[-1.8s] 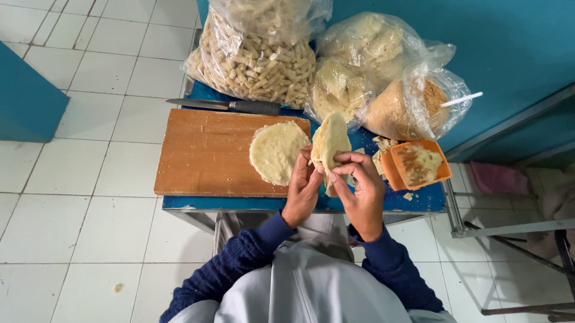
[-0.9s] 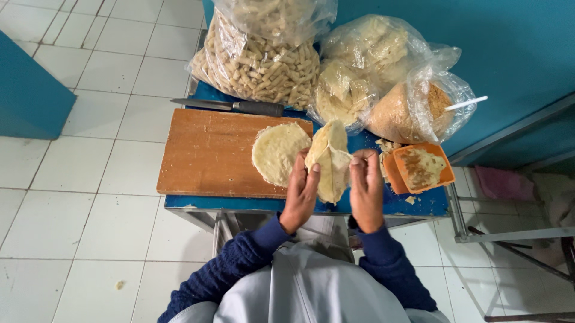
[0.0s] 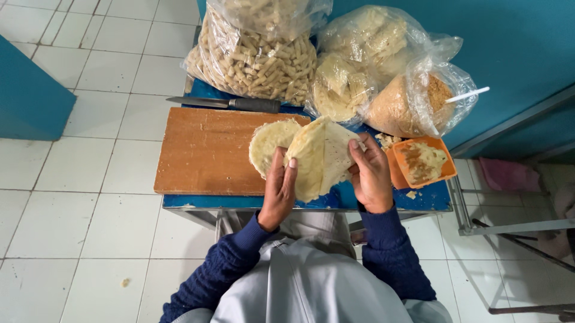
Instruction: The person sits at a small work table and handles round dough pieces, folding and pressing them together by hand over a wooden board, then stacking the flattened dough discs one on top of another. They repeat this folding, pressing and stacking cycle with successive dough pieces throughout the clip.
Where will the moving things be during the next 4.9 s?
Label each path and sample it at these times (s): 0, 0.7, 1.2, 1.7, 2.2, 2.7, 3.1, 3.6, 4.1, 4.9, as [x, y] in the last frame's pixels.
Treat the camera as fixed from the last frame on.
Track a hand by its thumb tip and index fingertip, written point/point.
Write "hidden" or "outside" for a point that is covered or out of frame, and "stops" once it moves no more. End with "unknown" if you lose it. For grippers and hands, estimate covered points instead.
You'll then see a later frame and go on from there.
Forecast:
stack of round dough wrappers: [311, 160] [265, 162] [189, 155] [203, 146] [273, 132] [280, 133] [284, 140] [284, 148] [284, 148] [306, 154]
thin round dough wrapper: [340, 153] [321, 169] [318, 105] [281, 146] [275, 145] [265, 143] [254, 142] stops
thin round dough wrapper: hidden hidden hidden hidden hidden hidden hidden [298, 140] [299, 139] [314, 158]
left hand: [292, 161]/[297, 161] [230, 150]/[240, 135] [140, 167]/[155, 142] [151, 161]/[173, 134] [260, 158]/[257, 127] [287, 168]/[265, 129] [275, 157]/[269, 136] [273, 155]/[269, 133] [271, 148]/[273, 130] [297, 158]/[295, 141]
right hand: [355, 143]/[353, 142] [352, 162]/[337, 157] [323, 129]/[316, 117] [280, 181]/[269, 164] [271, 156]/[280, 138] [288, 150]/[294, 146] [294, 154]/[298, 152] [309, 141]/[304, 138] [303, 159]/[307, 154] [315, 160]/[313, 161]

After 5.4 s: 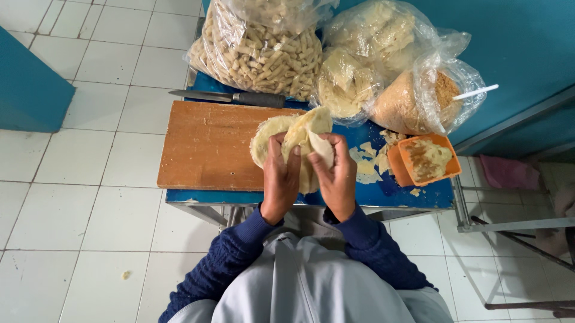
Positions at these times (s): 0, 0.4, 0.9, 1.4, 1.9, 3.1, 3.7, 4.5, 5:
stack of round dough wrappers: [305, 144] [297, 150] [301, 152] [292, 149] [252, 132] [276, 131] [297, 140] [296, 149] [293, 153]
thin round dough wrapper: [321, 148] [320, 145] [330, 147] [329, 154] [329, 159] hidden [266, 132] stops
left hand: [296, 148]/[291, 135] [282, 145]/[277, 136] [284, 150]/[278, 136] [270, 139]/[270, 134] [216, 130]/[217, 121] [265, 151]/[260, 123] [291, 146]/[280, 137] [289, 144]/[284, 138] [281, 142]/[280, 138]
right hand: [313, 153]/[319, 139] [331, 136]/[334, 136] [332, 128]/[328, 125] [344, 147]/[332, 139] [361, 160]/[346, 154] [279, 154]/[290, 127] [302, 141]/[305, 141] [301, 144]/[306, 131] [323, 127]/[319, 122]

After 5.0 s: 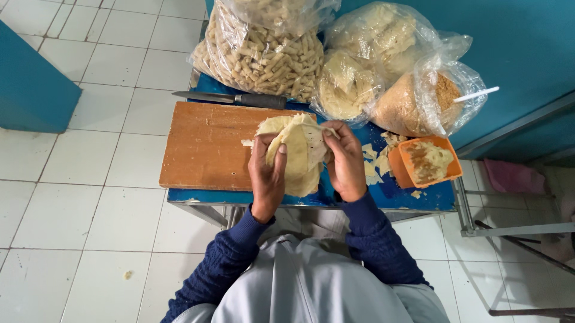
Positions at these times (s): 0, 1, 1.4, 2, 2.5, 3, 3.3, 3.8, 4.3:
stack of round dough wrappers: [295, 154] [302, 142] [304, 141] [273, 128] [206, 133] [183, 132] [213, 124] [285, 125] [293, 129]
thin round dough wrapper: [315, 144] [333, 132] [331, 137] [326, 142] [345, 133] [289, 145] [290, 148] hidden hidden
left hand: [282, 144]/[281, 139] [286, 138]/[284, 135] [293, 149]/[288, 144] [241, 130]/[242, 126] [161, 143]/[178, 118] [141, 153]/[151, 126] [169, 143]/[186, 115] [245, 129]/[272, 111] [252, 125]/[267, 102]
right hand: [325, 129]/[321, 124] [351, 118]/[355, 118] [319, 138]/[328, 124] [351, 140]/[335, 132] [375, 121]/[364, 115] [289, 170]/[275, 149] [280, 182]/[273, 153] [288, 164]/[288, 143] [300, 158]/[303, 153]

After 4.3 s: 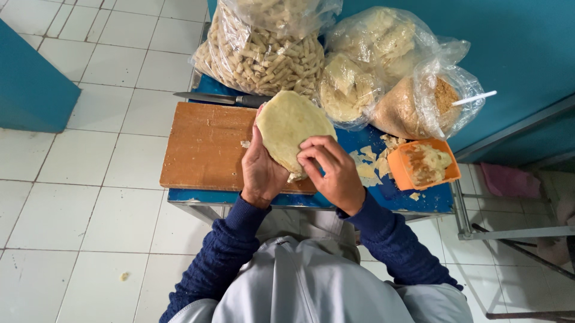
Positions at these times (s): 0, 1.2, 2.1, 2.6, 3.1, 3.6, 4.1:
stack of round dough wrappers: [293, 131] [304, 143] [306, 150] [307, 157] [308, 154] [307, 160] [307, 164]
left hand: [253, 127]/[268, 103] [298, 164]/[284, 112] [297, 166]/[306, 157] [303, 160]/[295, 125] [301, 158]/[295, 130] [297, 162]/[294, 132] [300, 160]/[292, 140]
right hand: [300, 159]/[303, 155] [298, 166]/[300, 144] [299, 168]/[301, 146] [311, 144]/[314, 142] [306, 157]/[309, 139] [315, 146]/[316, 140] [309, 151]/[315, 147]

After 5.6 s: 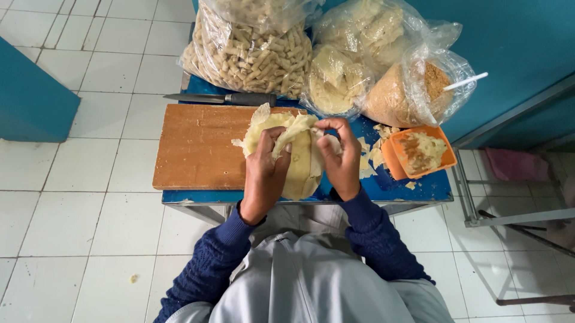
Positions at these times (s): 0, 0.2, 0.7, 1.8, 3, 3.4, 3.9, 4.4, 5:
stack of round dough wrappers: [298, 156] [298, 157] [292, 144] [291, 142] [182, 138] [194, 139] [275, 115] [288, 126] [290, 136]
thin round dough wrapper: [322, 148] [317, 147] [326, 134] [318, 124] [281, 134] [282, 145] [270, 144] [254, 143] [254, 143]
thin round dough wrapper: hidden hidden hidden hidden hidden hidden hidden [297, 130] [312, 132]
left hand: [287, 146]/[283, 130] [289, 149]/[286, 132] [276, 141]/[270, 124] [292, 139]/[277, 118] [152, 155]/[158, 132] [149, 160]/[166, 130] [261, 145]/[257, 112] [289, 143]/[271, 119] [276, 133]/[277, 116]
right hand: [318, 136]/[321, 125] [304, 135]/[313, 122] [343, 121]/[332, 121] [308, 124]/[308, 116] [296, 139]/[287, 121] [284, 173]/[266, 144] [269, 132]/[284, 116] [299, 133]/[295, 132] [319, 123]/[312, 114]

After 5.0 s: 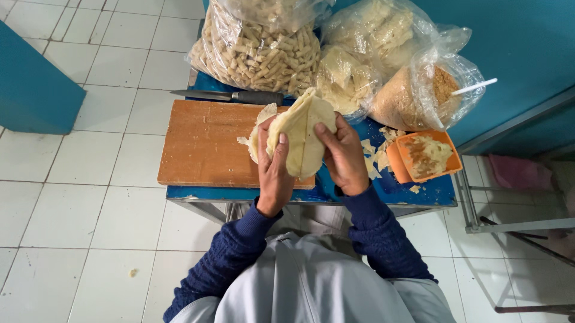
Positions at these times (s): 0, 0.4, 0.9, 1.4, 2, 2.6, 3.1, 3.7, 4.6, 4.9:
stack of round dough wrappers: [295, 135] [278, 138] [247, 144] [188, 134] [258, 113] [294, 123] [301, 126] [306, 136] [306, 148] [308, 147]
thin round dough wrapper: [317, 133] [315, 141] [324, 153] [288, 141] [267, 138] stops
left hand: [282, 132]/[283, 115] [251, 126]/[261, 112] [204, 142]/[224, 126] [148, 149]/[160, 125] [212, 124]/[245, 102] [270, 135]/[279, 106] [282, 149]/[289, 118] [295, 155]/[295, 137] [303, 148]/[299, 139] [299, 148]/[298, 129]
right hand: [325, 124]/[317, 115] [332, 134]/[318, 127] [363, 147]/[351, 142] [301, 156]/[287, 138] [305, 149]/[299, 136] [290, 129]/[295, 125] [302, 140]/[305, 135] [324, 145]/[318, 143] [327, 138]/[328, 138] [329, 141]/[325, 128]

